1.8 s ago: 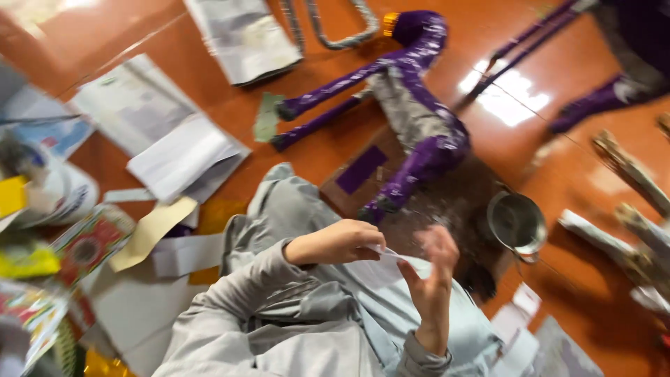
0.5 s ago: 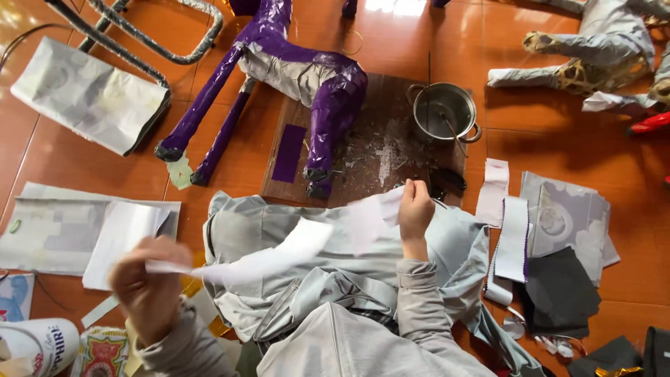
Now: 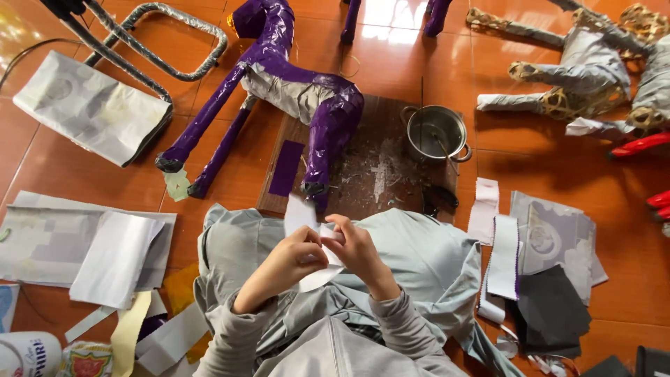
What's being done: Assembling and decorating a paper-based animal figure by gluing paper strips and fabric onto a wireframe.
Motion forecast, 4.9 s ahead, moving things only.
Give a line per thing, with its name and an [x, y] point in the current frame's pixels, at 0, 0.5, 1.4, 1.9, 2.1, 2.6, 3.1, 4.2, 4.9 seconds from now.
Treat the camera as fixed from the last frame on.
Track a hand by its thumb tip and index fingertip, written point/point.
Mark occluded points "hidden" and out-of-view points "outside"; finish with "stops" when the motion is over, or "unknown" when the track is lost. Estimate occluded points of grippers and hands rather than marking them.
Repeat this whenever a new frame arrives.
white paper strips: [317, 251] [316, 275] [313, 275] [329, 272] [327, 262] [318, 257] [319, 232] [315, 244] [321, 246]
left hand: [326, 267]/[324, 262] [324, 259]/[324, 252] [320, 245]/[318, 227] [328, 249]/[324, 238] [321, 251]/[324, 241] [250, 305]/[261, 296] [282, 272]/[285, 266] [308, 235]/[302, 223] [318, 254]/[315, 238]
right hand: [323, 241]/[330, 219] [323, 247]/[328, 224] [326, 244]/[328, 242] [333, 234]/[332, 239] [337, 232]/[336, 236] [390, 208]/[390, 209] [399, 209]/[400, 210] [320, 262]/[316, 252] [325, 248]/[329, 228]

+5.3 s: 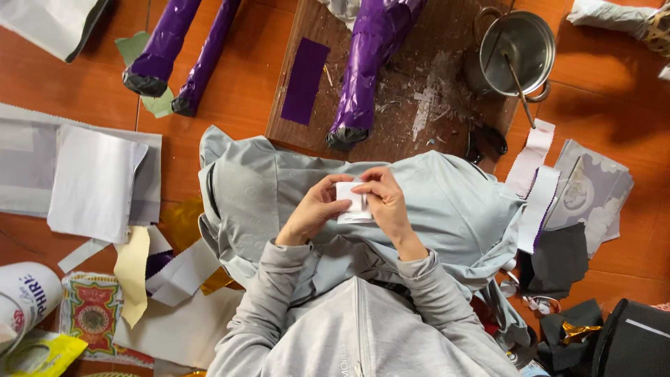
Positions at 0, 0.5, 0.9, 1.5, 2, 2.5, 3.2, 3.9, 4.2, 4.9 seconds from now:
purple paper horse figure: [366, 23] [366, 23] outside [348, 68] [359, 86] [330, 68] [379, 104] [366, 146] stops
white paper strips: [353, 201] [309, 165] [242, 167] [356, 139] hidden hidden hidden hidden hidden hidden
left hand: [347, 205]/[354, 180] [295, 176]/[305, 162] [238, 182]/[235, 169] [343, 149]/[342, 134] [395, 154]/[392, 153] [391, 129]/[392, 127] [350, 129]/[335, 94] [174, 166]/[173, 156] [171, 155]/[170, 153] [182, 160]/[182, 162]
right hand: [367, 194]/[357, 192] [359, 131]/[366, 93] [323, 139]/[335, 98] [492, 205]/[489, 157] [489, 208]/[484, 161] [493, 210]/[490, 158] [534, 108]/[527, 92] [552, 117]/[525, 114] [555, 125]/[527, 121] [550, 126]/[522, 119]

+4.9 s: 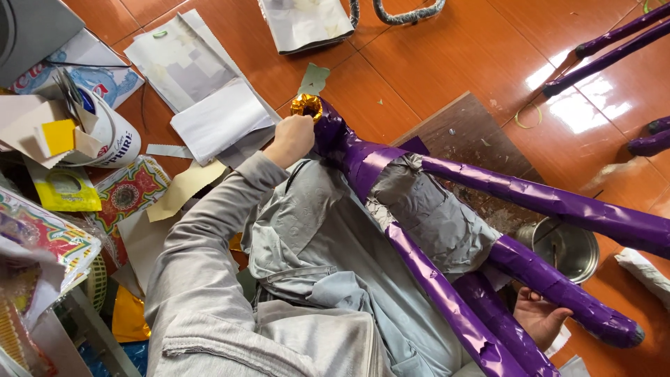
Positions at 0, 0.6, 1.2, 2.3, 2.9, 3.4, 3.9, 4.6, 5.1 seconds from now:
left hand: [308, 131]/[305, 132] [323, 124]/[310, 120] [313, 96]/[311, 96] [315, 98]/[312, 102] [303, 111]/[303, 94] [309, 106]/[316, 97] [318, 115]/[318, 98] [309, 102]/[303, 85] [309, 97]/[308, 72]

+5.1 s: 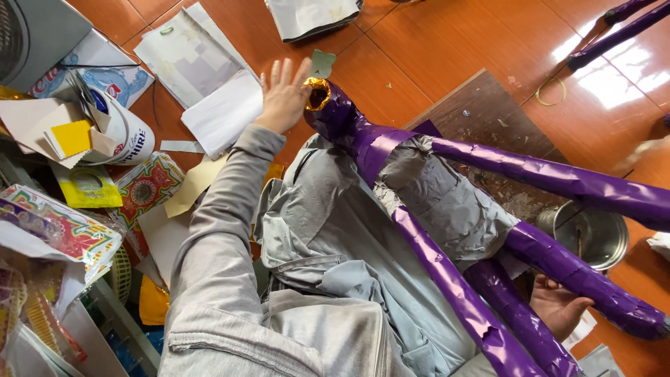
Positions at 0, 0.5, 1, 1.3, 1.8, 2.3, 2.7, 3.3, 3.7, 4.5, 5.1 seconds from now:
purple paper horse figure: [446, 199] [409, 175] [446, 76] [450, 5] [495, 16] [495, 121] stops
purple paper strip with white back: [426, 129] [426, 129] [426, 129] [426, 129] [408, 138] [397, 106] [458, 230] [419, 225] [415, 219] [404, 222] [407, 217]
wooden glue stick: [570, 241] [570, 241] [570, 241] [570, 241] [570, 241] [570, 241] [570, 241] [580, 286] [541, 265] [424, 226] [407, 266]
left hand: [309, 86]/[306, 59] [369, 196]/[391, 160] [374, 112]/[370, 88] [378, 154]/[380, 146] [386, 161]/[383, 149] [369, 129]/[369, 132] [415, 233]/[424, 203] [405, 230]/[412, 227] [403, 223]/[410, 219] [388, 225]/[389, 230] [387, 222]/[392, 229]
right hand: [590, 305]/[573, 281] [624, 324]/[611, 299] [519, 202]/[575, 198] [440, 127]/[457, 110] [428, 161]/[448, 134] [402, 219]/[428, 199] [416, 235]/[423, 231] [560, 301]/[559, 302] [520, 303]/[521, 292] [412, 270]/[419, 254] [401, 304]/[403, 299]

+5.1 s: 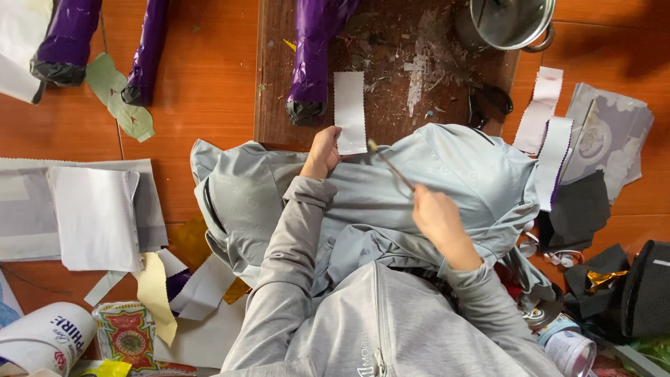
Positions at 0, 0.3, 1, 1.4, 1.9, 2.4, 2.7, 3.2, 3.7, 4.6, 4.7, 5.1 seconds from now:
purple paper horse figure: [312, 26] [312, 26] [312, 26] [312, 26] [312, 26] [312, 26] outside outside outside outside outside outside
wooden glue stick: [393, 170] [366, 111] [351, 104] [367, 171] [443, 110] [534, 38] stops
left hand: [339, 128]/[348, 128] [341, 127]/[351, 128] [339, 127]/[347, 128] [338, 128]/[344, 130] [338, 126]/[348, 128] [297, 120]/[300, 115] [270, 93]/[296, 72] [294, 85]/[317, 72] stops
right hand: [415, 194]/[413, 186] [389, 154]/[380, 127] [378, 143]/[364, 120] [394, 202]/[384, 183] [456, 164]/[455, 151] [478, 60]/[486, 38] [365, 5]/outside outside outside outside outside outside

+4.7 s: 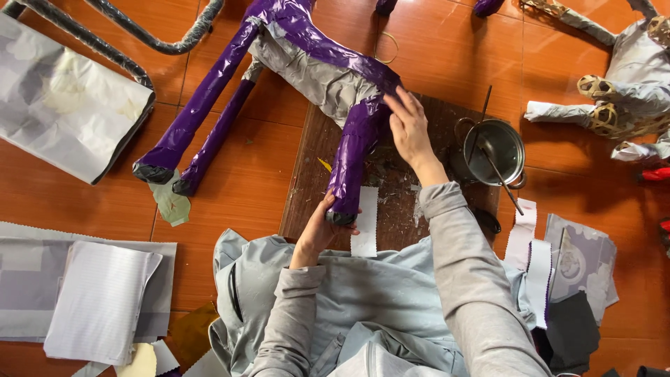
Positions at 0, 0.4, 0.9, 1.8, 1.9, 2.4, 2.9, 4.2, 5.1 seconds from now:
purple paper horse figure: [322, 70] [323, 70] [327, 81] [361, 75] [361, 75] [360, 71] [455, 67] [440, 124] [439, 129]
purple paper strip with white back: [365, 222] [365, 222] [365, 222] [383, 199] [387, 200] [413, 212] [489, 236] [452, 194] [447, 204]
left hand: [331, 195]/[345, 185] [330, 196]/[345, 185] [313, 194]/[340, 189] [374, 207]/[372, 208] [380, 202]/[372, 202] [355, 159]/[345, 116] [419, 182]/[378, 122] [435, 165]/[450, 132] [428, 167]/[439, 128]
right hand: [391, 115]/[384, 98] [386, 120]/[384, 99] [404, 154]/[405, 133] [392, 223]/[395, 214] [392, 213]/[399, 204] [423, 209]/[425, 207] [503, 217]/[505, 215] [451, 133]/[470, 133] [439, 161]/[463, 125]

